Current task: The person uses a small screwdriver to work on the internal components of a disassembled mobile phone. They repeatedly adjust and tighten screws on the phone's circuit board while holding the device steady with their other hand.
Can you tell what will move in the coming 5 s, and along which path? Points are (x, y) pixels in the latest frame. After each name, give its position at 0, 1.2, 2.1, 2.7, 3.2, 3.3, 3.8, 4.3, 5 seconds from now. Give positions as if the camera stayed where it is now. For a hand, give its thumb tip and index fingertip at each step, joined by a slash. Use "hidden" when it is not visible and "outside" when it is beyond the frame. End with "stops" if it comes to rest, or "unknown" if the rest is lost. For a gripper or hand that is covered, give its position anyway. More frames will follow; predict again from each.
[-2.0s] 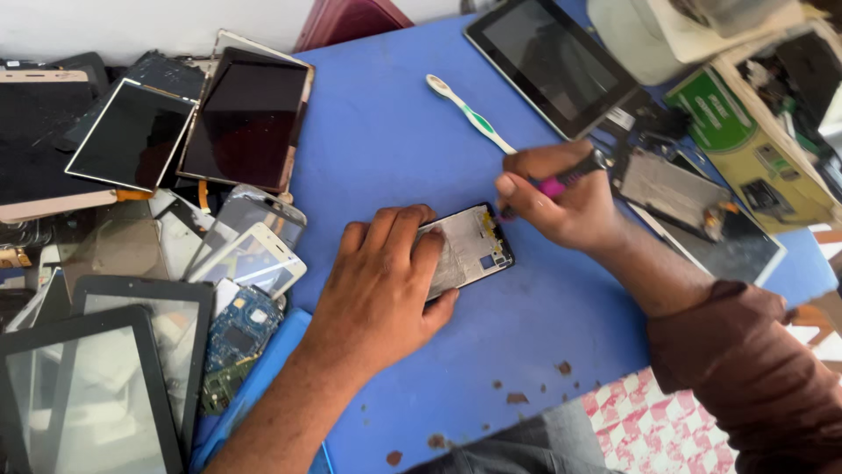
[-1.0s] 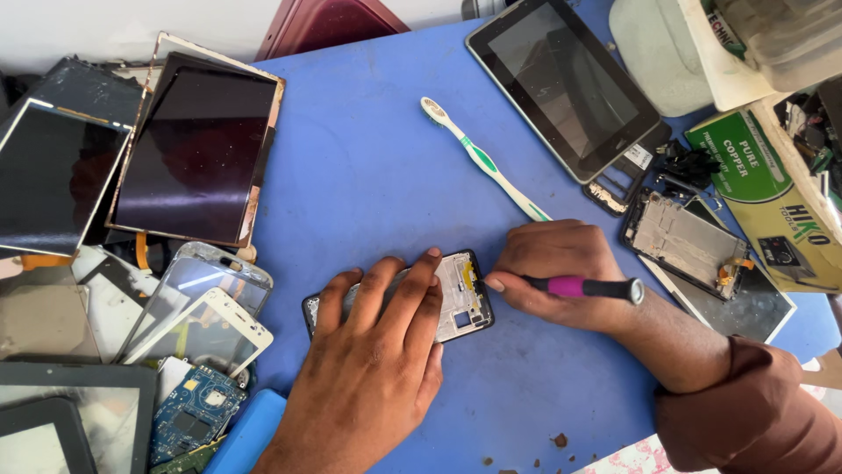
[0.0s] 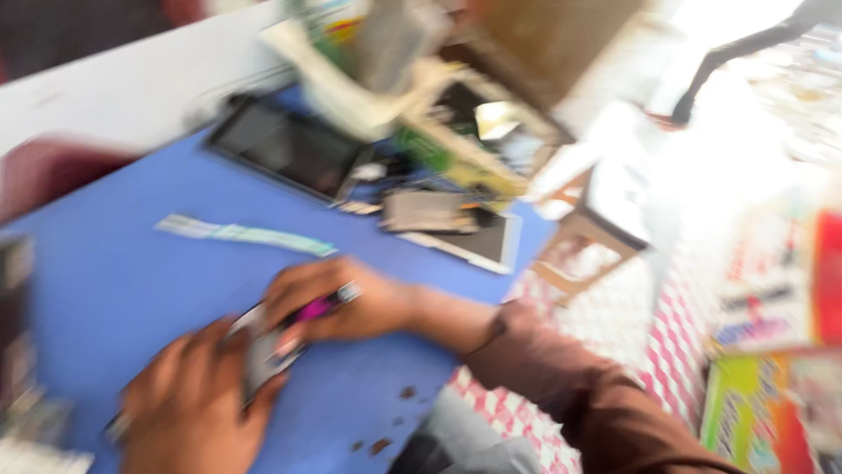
small pink and black screwdriver: (316, 309) (377, 339) (378, 340) (372, 349) (376, 350) (376, 352) (376, 349) (373, 352) (373, 355)
disassembled phone with black rim: (204, 382) (233, 370) (229, 378) (221, 383) (223, 383) stops
left hand: (274, 379)/(237, 335) (292, 380)/(260, 330) (301, 394)/(275, 339) (294, 395)/(276, 350) (294, 395)/(275, 354) (294, 394)/(276, 350) stops
right hand: (292, 351)/(273, 328) (340, 343)/(333, 328) (348, 357)/(337, 354) (341, 366)/(333, 365) (344, 366)/(337, 366) (343, 367)/(337, 365) (346, 364)/(336, 363) (342, 366)/(337, 364) (342, 372)/(338, 369)

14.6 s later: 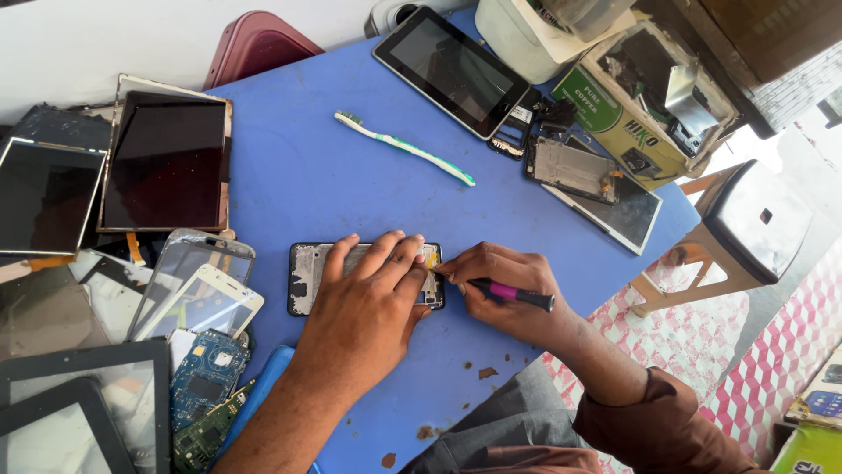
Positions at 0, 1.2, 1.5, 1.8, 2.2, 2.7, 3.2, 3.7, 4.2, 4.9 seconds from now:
left hand: (420, 310)/(418, 270) (420, 311)/(413, 241) stops

